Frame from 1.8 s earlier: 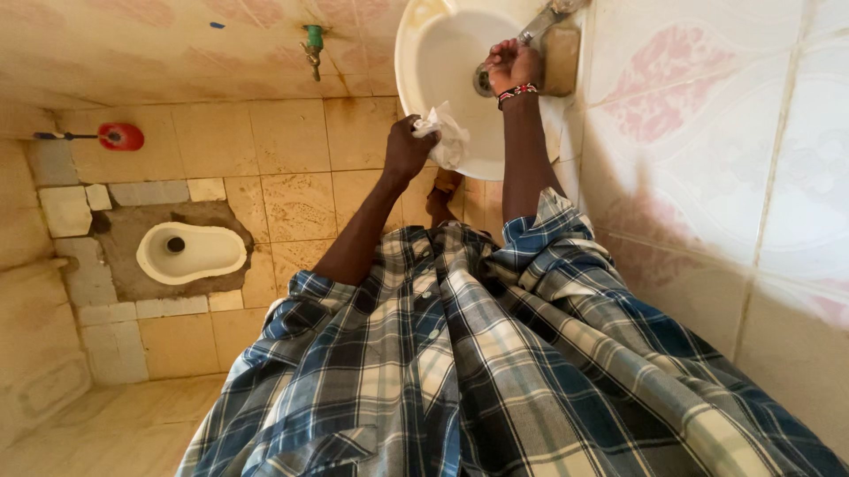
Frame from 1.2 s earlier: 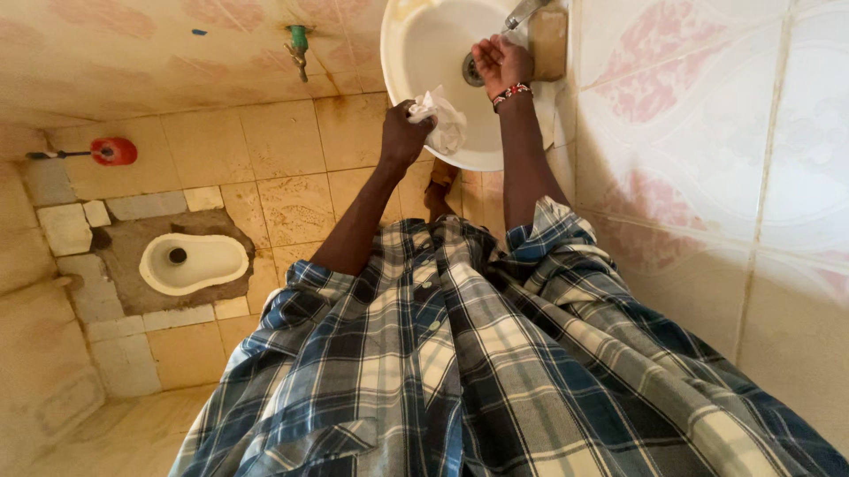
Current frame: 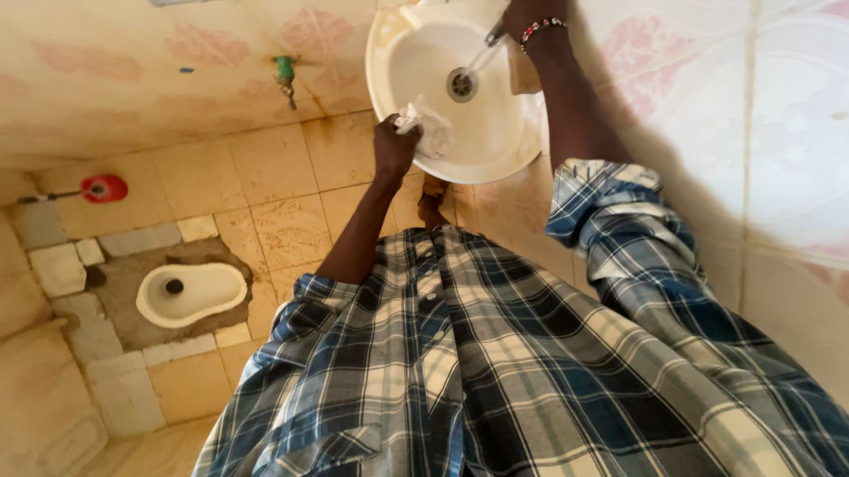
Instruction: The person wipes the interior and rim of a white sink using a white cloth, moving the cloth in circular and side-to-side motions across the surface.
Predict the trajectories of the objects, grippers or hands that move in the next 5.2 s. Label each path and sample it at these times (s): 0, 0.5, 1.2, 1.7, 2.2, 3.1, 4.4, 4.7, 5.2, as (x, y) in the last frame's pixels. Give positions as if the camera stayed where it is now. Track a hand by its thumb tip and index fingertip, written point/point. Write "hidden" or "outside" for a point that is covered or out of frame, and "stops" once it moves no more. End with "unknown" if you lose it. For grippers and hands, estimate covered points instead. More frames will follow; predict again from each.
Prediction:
white cloth: (426, 130) (428, 125) (422, 128) (484, 87) (488, 105) (448, 147) (424, 30) (402, 43) (417, 29)
left hand: (420, 128)/(416, 121) (421, 125)/(418, 118) (415, 146)/(400, 118) (418, 155)/(402, 123) (418, 159)/(402, 129) (411, 155)/(399, 120) (420, 130)/(406, 103) (424, 149)/(420, 110) (417, 145)/(419, 118)
right hand: (501, 15)/(507, 14) (470, 34)/(478, 21) (426, 126)/(431, 101) (445, 104)/(449, 85) (439, 133)/(430, 111) (456, 156)/(444, 140) (428, 42)/(421, 22) (421, 48)/(403, 29) (435, 53)/(418, 37)

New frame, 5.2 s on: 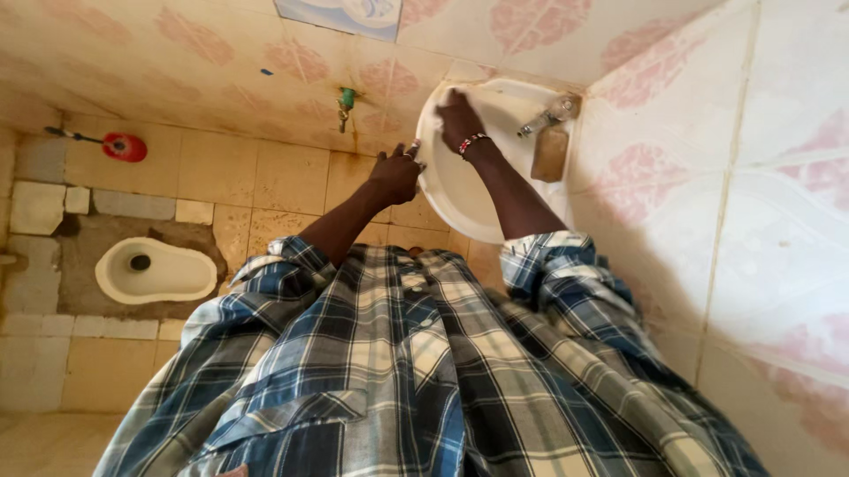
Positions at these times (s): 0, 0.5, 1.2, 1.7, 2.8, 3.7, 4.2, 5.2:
white cloth: (444, 98) (452, 96) (438, 166) (424, 171) (433, 225) (417, 172) (434, 179) (437, 175)
left hand: (411, 188)/(420, 167) (407, 189)/(420, 167) (415, 190)/(420, 166) (399, 160)/(394, 154) (396, 187)/(405, 158) (389, 188)/(406, 167) (392, 191)/(414, 167) (391, 201)/(404, 156)
right hand: (453, 122)/(443, 105) (445, 120)/(437, 107) (445, 185)/(436, 172) (441, 185)/(427, 175) (433, 213)/(427, 209) (430, 179)/(421, 168) (447, 183)/(435, 173) (447, 185)/(441, 171)

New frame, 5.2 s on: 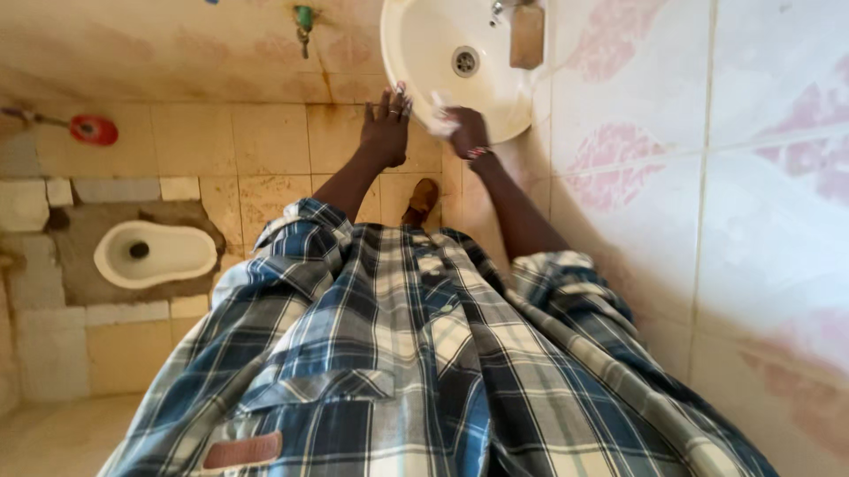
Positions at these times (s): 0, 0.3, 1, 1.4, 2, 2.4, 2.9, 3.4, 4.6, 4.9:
white cloth: (442, 119) (431, 121) (447, 129) (428, 119) (420, 120) (442, 138) (453, 132) (447, 131) (458, 134) (446, 131)
left hand: (398, 154)/(406, 103) (397, 161)/(403, 105) (414, 108)/(407, 110) (364, 63)/(389, 92) (402, 87)/(407, 101) (410, 93)/(409, 85) (399, 132)/(395, 93) (402, 149)/(411, 105) (441, 73)/(457, 52) (463, 83)/(468, 81)
right hand: (454, 129)/(446, 114) (446, 123)/(440, 109) (458, 132)/(451, 122) (445, 126)/(436, 110) (436, 134)/(429, 115) (452, 158)/(445, 141) (457, 143)/(458, 129) (449, 137)/(450, 120) (463, 138)/(461, 130) (418, 118)/(423, 103)

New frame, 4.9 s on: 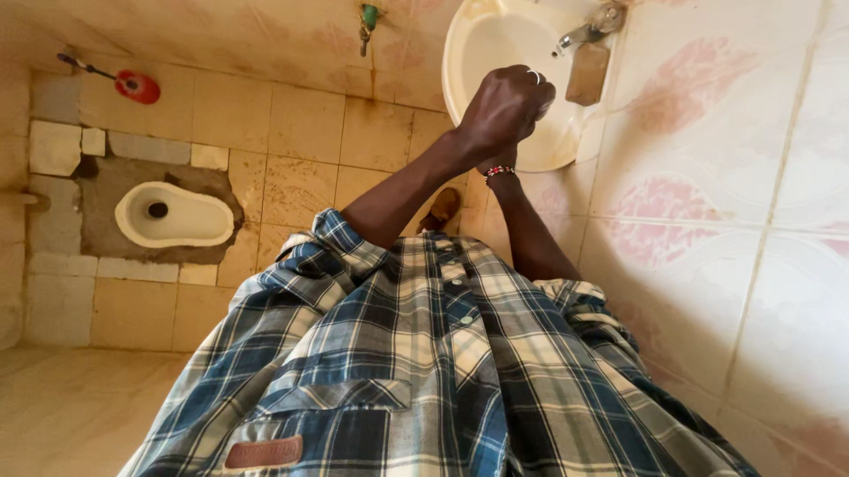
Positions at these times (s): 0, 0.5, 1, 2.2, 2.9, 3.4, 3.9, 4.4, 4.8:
white cloth: (491, 147) (472, 140) (482, 150) (517, 148) (476, 138) (466, 129) (475, 130) (479, 127) (468, 132)
left hand: (528, 108)/(534, 107) (474, 86)/(477, 76) (456, 143)/(470, 116) (425, 169)/(451, 122) (452, 161)/(470, 128) (433, 153)/(451, 109) (433, 157)/(452, 115) stops
right hand: (465, 129)/(472, 115) (487, 147)/(481, 128) (502, 164)/(491, 140) (513, 167)/(508, 147) (494, 160)/(492, 135) (474, 161)/(469, 126) (478, 170)/(465, 140) (484, 169)/(471, 136) (488, 149)/(483, 125)

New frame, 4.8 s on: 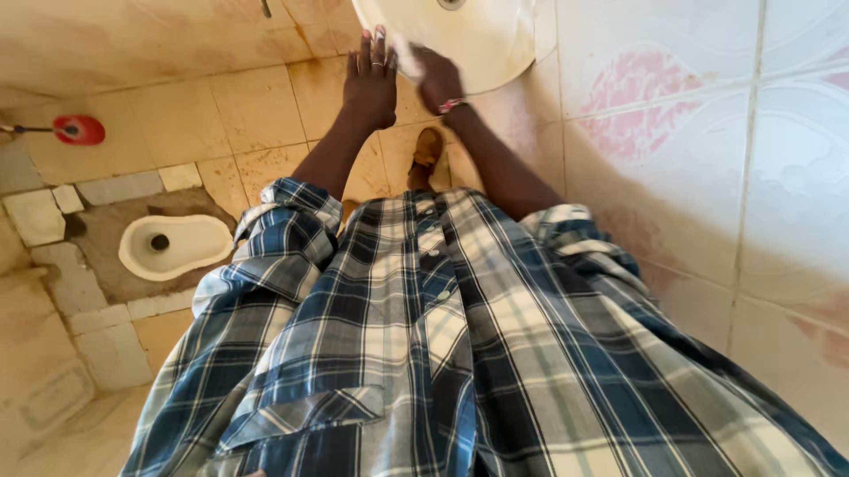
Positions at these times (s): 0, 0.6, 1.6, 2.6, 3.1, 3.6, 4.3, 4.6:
white cloth: (407, 58) (421, 56) (458, 61) (461, 62) (479, 61) (490, 47) (495, 45) (428, 52)
left hand: (382, 103)/(388, 42) (392, 112)/(396, 43) (396, 112)/(401, 44) (397, 111)/(391, 41) (400, 119)/(390, 42) (400, 117)/(392, 43) (404, 111)/(402, 37) (408, 115)/(405, 44)
right hand: (436, 70)/(421, 44) (448, 70)/(430, 44) (481, 84)/(459, 67) (474, 89)/(455, 63) (484, 91)/(464, 70) (486, 98)/(476, 65) (488, 85)/(476, 60) (460, 80)/(434, 67)

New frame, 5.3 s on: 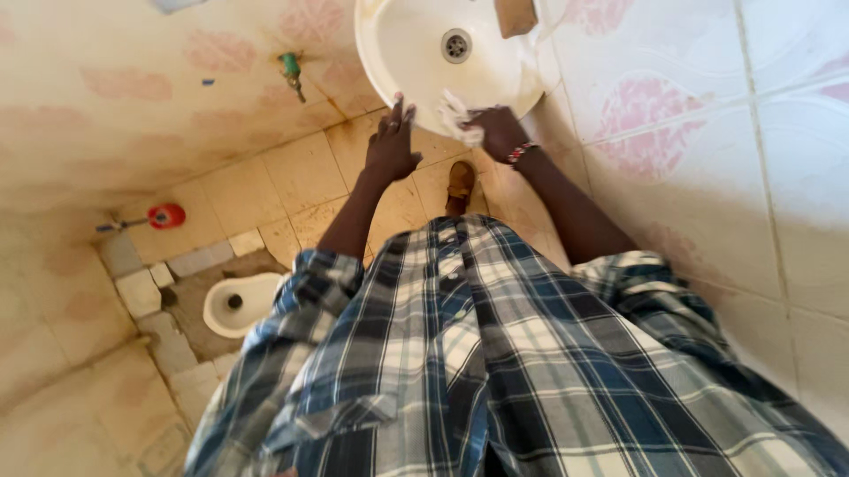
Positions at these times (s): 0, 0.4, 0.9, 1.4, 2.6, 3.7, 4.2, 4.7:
white cloth: (459, 118) (414, 79) outside outside (383, 39) (476, 105) (498, 129) (453, 127)
left hand: (419, 159)/(411, 106) (421, 145)/(399, 102) (415, 126)/(396, 105) (410, 113)/(390, 93) (365, 70)/(360, 74) (425, 122)/(412, 87) (418, 127)/(411, 95) (421, 128)/(419, 97)
right hand: (478, 130)/(460, 126) (437, 118)/(412, 94) (402, 3)/outside (399, 2)/outside (396, 86)/(379, 40) (486, 116)/(471, 93) (505, 139)/(498, 123) (468, 139)/(463, 124)

